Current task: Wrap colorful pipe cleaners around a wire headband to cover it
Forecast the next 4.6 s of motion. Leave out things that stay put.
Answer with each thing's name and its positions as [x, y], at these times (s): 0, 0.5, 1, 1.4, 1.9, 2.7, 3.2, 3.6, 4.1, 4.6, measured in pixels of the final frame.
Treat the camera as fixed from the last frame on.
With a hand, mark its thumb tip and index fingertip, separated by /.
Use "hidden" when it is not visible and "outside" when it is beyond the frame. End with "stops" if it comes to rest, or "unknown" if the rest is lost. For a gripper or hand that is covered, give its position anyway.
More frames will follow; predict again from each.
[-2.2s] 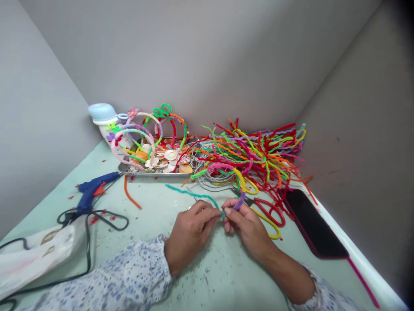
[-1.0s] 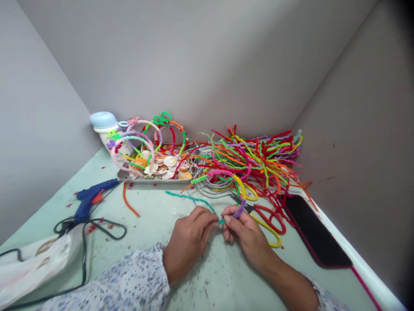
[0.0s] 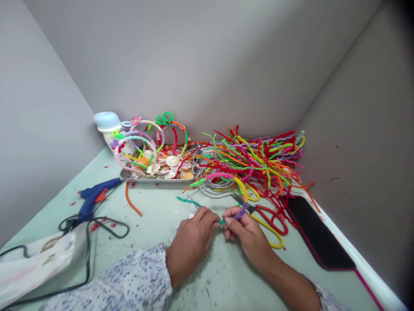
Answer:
wire headband with multicolored wrapping: [241, 186] [240, 188] [240, 187] [246, 182] [252, 179] [252, 180] [251, 183] [255, 189] [250, 193] [247, 203]
teal pipe cleaner: [195, 204] [196, 208] [196, 208] [200, 199] [214, 189] [188, 207] [192, 204] [189, 211] [194, 208] [219, 220]
left hand: [216, 223]/[221, 224] [215, 224]/[219, 227] [216, 223]/[219, 226] [214, 223]/[219, 218] [212, 222]/[223, 205] [219, 223]/[223, 217] [216, 219]/[219, 223] [220, 219]/[220, 220] [218, 218]/[218, 225] [218, 218]/[218, 227]
right hand: [225, 217]/[225, 219] [225, 218]/[225, 220] [225, 218]/[225, 220] [228, 216]/[227, 218] [236, 208]/[236, 209] [231, 215]/[231, 215] [226, 217]/[225, 217] [225, 214]/[225, 215] [223, 218]/[223, 219] [223, 221]/[221, 220]

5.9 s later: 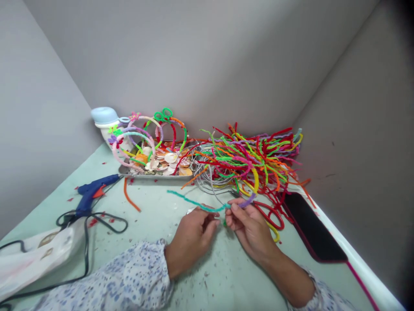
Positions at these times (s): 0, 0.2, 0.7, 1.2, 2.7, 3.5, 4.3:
wire headband with multicolored wrapping: [256, 175] [242, 181] [233, 184] [233, 182] [234, 184] [231, 186] [235, 184]
teal pipe cleaner: [197, 205] [196, 208] [191, 216] [192, 208] [200, 199] stops
left hand: [217, 222]/[220, 221] [212, 214]/[215, 213] [214, 216]/[220, 215] [217, 217]/[221, 232] [214, 217]/[212, 226] [213, 216]/[213, 215] [208, 203]/[206, 205]
right hand: [233, 204]/[231, 204] [230, 207]/[228, 208] [226, 211]/[225, 216] [224, 213]/[224, 219] [221, 218]/[220, 220] [221, 219]/[218, 221] [223, 215]/[222, 213]

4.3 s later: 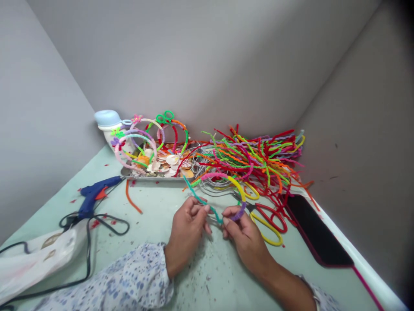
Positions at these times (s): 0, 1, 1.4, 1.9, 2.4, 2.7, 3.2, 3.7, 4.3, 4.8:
wire headband with multicolored wrapping: [237, 186] [238, 185] [235, 185] [244, 182] [242, 182] [242, 183] [245, 182] stops
teal pipe cleaner: [201, 200] [203, 200] [204, 202] [208, 196] [208, 200] [209, 200] [207, 205] [200, 205] [202, 205] [192, 215]
left hand: [210, 205]/[208, 207] [208, 211]/[211, 196] [208, 213]/[207, 196] [214, 220]/[218, 210] [220, 225]/[229, 219] [220, 225]/[229, 220] [218, 225]/[228, 222] [218, 225]/[224, 226] [217, 225]/[224, 223] [217, 225]/[222, 226]
right hand: [225, 218]/[224, 216] [226, 215]/[224, 209] [226, 217]/[221, 209] [229, 211]/[227, 205] [230, 213]/[228, 211] [231, 214]/[228, 211] [230, 217]/[228, 214] [230, 220]/[229, 218] stops

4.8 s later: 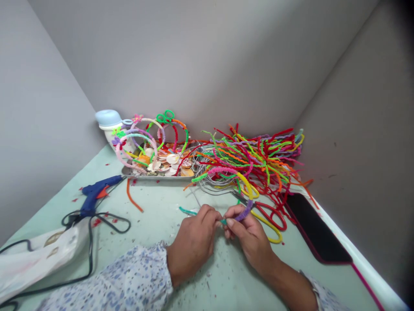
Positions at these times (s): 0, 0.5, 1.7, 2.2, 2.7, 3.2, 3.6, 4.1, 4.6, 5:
wire headband with multicolored wrapping: [246, 182] [258, 178] [267, 196] [255, 184] [249, 186] [248, 187] [249, 185] [247, 184] [247, 183] [252, 182]
teal pipe cleaner: [193, 213] [224, 210] [225, 216] [223, 218] [196, 245] [198, 246] [198, 248] [198, 237] [199, 237] [205, 243]
left hand: [217, 223]/[222, 224] [215, 216]/[216, 208] [220, 216]/[224, 221] [224, 214]/[225, 226] [220, 217]/[219, 226] [224, 216]/[218, 228] [224, 214]/[216, 225] [225, 216]/[220, 229] [222, 216]/[217, 227] [226, 217]/[223, 224]
right hand: [229, 219]/[227, 218] [235, 208]/[234, 207] [230, 214]/[228, 213] [229, 215]/[228, 214] [226, 216]/[225, 217] [226, 217]/[225, 216] [226, 215]/[226, 214] [226, 218]/[226, 217] [226, 215]/[225, 214] [227, 213]/[227, 211]

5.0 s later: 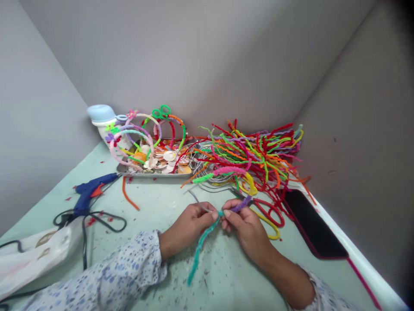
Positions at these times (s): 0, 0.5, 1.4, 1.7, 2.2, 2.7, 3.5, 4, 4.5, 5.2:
wire headband with multicolored wrapping: [250, 179] [246, 177] [251, 184] [250, 187] [251, 186] [247, 188] [242, 207] [242, 202] [252, 185] [258, 185]
teal pipe cleaner: [201, 241] [205, 233] [208, 197] [205, 197] [206, 196] [205, 195] [202, 198] [201, 200] [203, 195] [203, 194]
left hand: [223, 215]/[220, 222] [221, 216]/[216, 213] [225, 214]/[213, 214] [222, 214]/[212, 213] [220, 213]/[212, 212] [217, 209]/[212, 215] [213, 211]/[206, 221] [215, 210]/[205, 221] [217, 210]/[213, 217] [218, 212]/[219, 209]
right hand: [225, 210]/[225, 209] [225, 209]/[224, 209] [223, 210]/[221, 209] [221, 213]/[220, 212] [222, 212]/[220, 212] [222, 215]/[219, 214] [221, 221]/[216, 220] [221, 219]/[217, 220] [223, 212]/[221, 213] [226, 209]/[223, 208]

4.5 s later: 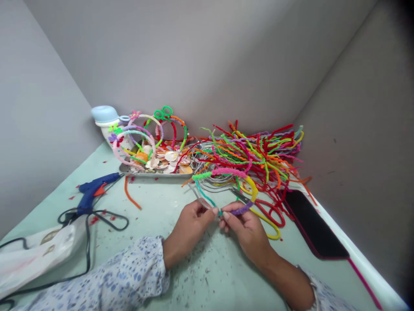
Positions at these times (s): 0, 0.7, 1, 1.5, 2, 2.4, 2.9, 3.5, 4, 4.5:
wire headband with multicolored wrapping: [252, 185] [259, 184] [263, 198] [263, 202] [265, 204] [267, 209] [266, 206] [261, 215] [249, 195] [242, 187]
teal pipe cleaner: [204, 194] [204, 194] [201, 188] [195, 191] [192, 193] [190, 196] [221, 211] [220, 212] [203, 241] [205, 245]
left hand: [218, 209]/[214, 216] [219, 211]/[220, 208] [216, 208]/[219, 206] [214, 209]/[218, 212] [215, 209]/[220, 213] [214, 209]/[218, 218] [215, 210]/[217, 218] [217, 213]/[216, 217] [218, 210]/[213, 219] [218, 213]/[212, 220]
right hand: [224, 212]/[222, 212] [227, 209]/[224, 207] [224, 207]/[221, 210] [223, 208]/[221, 214] [223, 209]/[221, 220] [224, 210]/[222, 217] [224, 209]/[222, 221] [223, 211]/[222, 214] stops

